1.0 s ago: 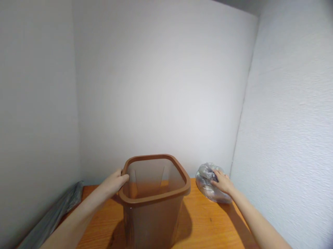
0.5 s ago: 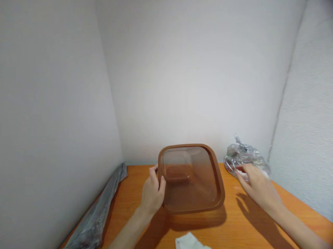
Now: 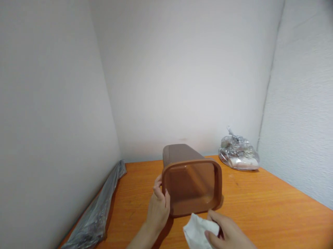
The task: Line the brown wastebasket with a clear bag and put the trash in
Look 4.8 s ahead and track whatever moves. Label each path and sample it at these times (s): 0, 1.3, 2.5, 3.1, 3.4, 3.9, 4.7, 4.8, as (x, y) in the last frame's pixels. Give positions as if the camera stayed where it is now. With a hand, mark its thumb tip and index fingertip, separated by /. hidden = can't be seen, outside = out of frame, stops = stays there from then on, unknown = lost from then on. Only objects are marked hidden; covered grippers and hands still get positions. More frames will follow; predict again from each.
brown wastebasket: (190, 181) (190, 180) (191, 174) (194, 174) (195, 175) (200, 175) (195, 178) (192, 177)
white wipe: (200, 232) (195, 195) (181, 173) (195, 194) (190, 196) (193, 172) (218, 166) (205, 156)
left hand: (164, 191)/(163, 182) (165, 197)/(162, 178) (174, 188)/(167, 171) (171, 185)/(174, 162) (181, 167)/(188, 157) (198, 166)/(200, 159) (190, 167)/(196, 159) (185, 168)/(191, 159)
right hand: (210, 233)/(211, 234) (191, 203)/(190, 191) (177, 182)/(177, 175) (194, 200)/(188, 198) (190, 204)/(184, 198) (189, 177)/(187, 170) (220, 181)/(211, 165) (213, 168)/(203, 153)

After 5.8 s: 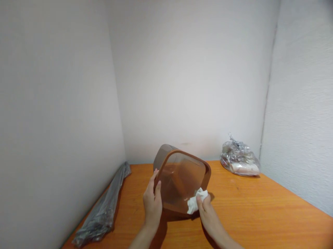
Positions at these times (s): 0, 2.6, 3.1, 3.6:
brown wastebasket: (181, 181) (185, 164) stops
clear gray liner bag: (105, 206) hidden (153, 120) (180, 119)

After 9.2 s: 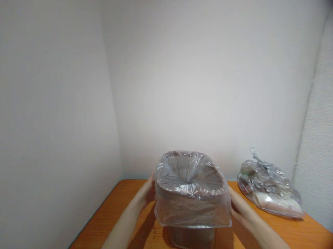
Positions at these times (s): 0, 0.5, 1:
clear gray liner bag: (191, 190) (191, 187) (190, 183)

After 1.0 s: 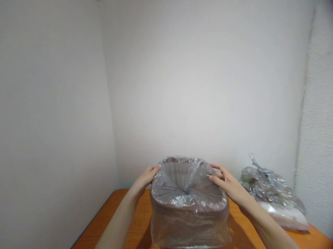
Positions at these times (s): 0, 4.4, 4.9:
brown wastebasket: (189, 216) (184, 228) (185, 233)
clear gray liner bag: (189, 195) (184, 222) (186, 227)
left hand: (163, 166)/(163, 175) (152, 214)/(156, 217) (150, 214)/(153, 221)

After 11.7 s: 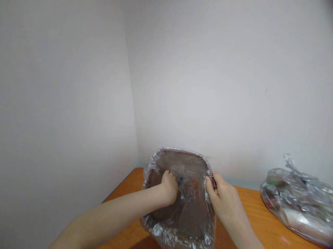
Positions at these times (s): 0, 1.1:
brown wastebasket: (180, 199) (183, 193)
clear gray liner bag: (180, 198) (183, 192)
left hand: (180, 193)/(179, 187) (152, 188)/(153, 186)

